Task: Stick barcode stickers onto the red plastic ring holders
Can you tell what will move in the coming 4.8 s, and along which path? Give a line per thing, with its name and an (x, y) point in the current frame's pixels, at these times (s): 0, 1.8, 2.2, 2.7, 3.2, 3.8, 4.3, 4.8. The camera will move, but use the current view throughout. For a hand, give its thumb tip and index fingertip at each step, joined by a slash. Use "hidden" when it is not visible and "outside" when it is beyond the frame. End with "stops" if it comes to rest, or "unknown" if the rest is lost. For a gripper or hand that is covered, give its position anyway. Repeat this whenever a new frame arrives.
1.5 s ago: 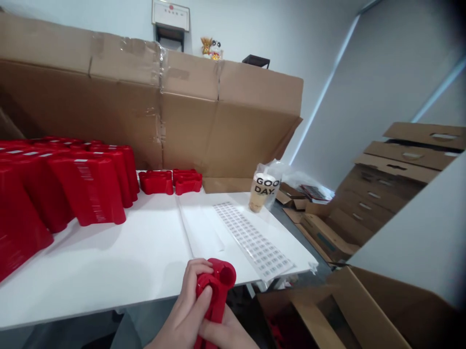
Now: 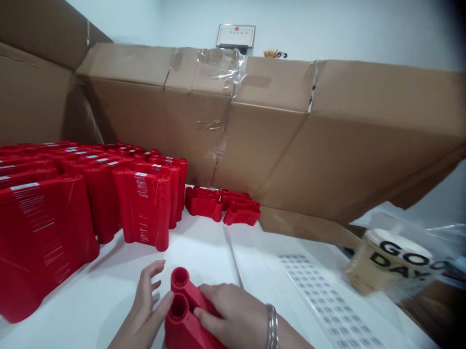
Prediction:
red plastic ring holder: (191, 318) hidden outside outside outside outside (187, 337) (202, 325)
long metal ruler: (234, 262) (238, 284) (275, 315) (288, 336) stops
right hand: (196, 311)/(204, 314) (238, 294)/(248, 288) outside outside outside outside outside (206, 244)/(211, 244)

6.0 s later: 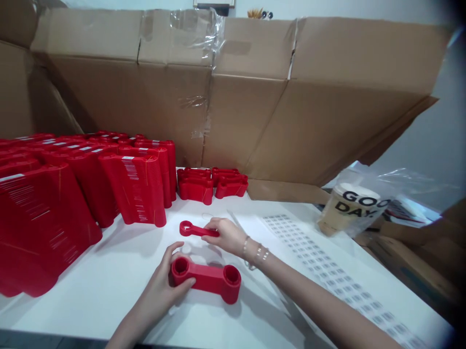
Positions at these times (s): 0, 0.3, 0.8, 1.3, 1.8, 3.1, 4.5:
red plastic ring holder: (206, 278) (207, 281) (205, 281) (208, 284) (208, 282) (207, 287) (208, 290)
left hand: (192, 276)/(183, 245) (193, 278)/(184, 249) (194, 278)/(181, 248) (194, 280)/(191, 263) (193, 281)/(191, 262) (193, 287)/(187, 263) (193, 288)/(195, 283)
right hand: (203, 240)/(205, 240) (202, 237)/(200, 233) (209, 277)/(206, 275) (200, 237)/(202, 236) (200, 232)/(200, 229) (195, 254)/(199, 248) (198, 247)/(199, 248)

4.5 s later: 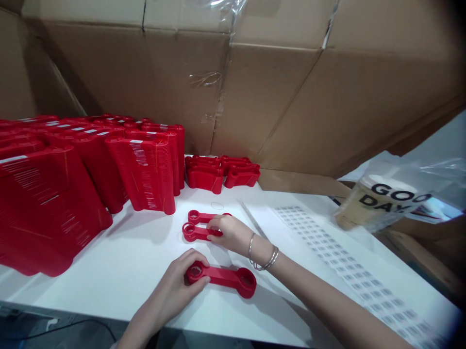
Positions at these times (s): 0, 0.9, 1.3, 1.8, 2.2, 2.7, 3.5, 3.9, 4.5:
red plastic ring holder: (221, 278) (214, 270) (210, 263) (208, 265) (205, 260) (214, 265) stops
left hand: (206, 277)/(207, 272) (199, 273)/(202, 253) (198, 268)/(197, 242) (197, 269)/(194, 237) (202, 263)/(197, 240) (200, 273)/(195, 240) (197, 239)/(196, 219) (196, 239)/(194, 224) (205, 311)/(208, 304)
right hand: (209, 236)/(210, 237) (219, 274)/(218, 261) (216, 268)/(214, 264) (214, 268)/(215, 264) (211, 266)/(214, 262) (231, 307)/(232, 304) (215, 238)/(216, 237) (220, 240)/(218, 231) (238, 309)/(240, 310)

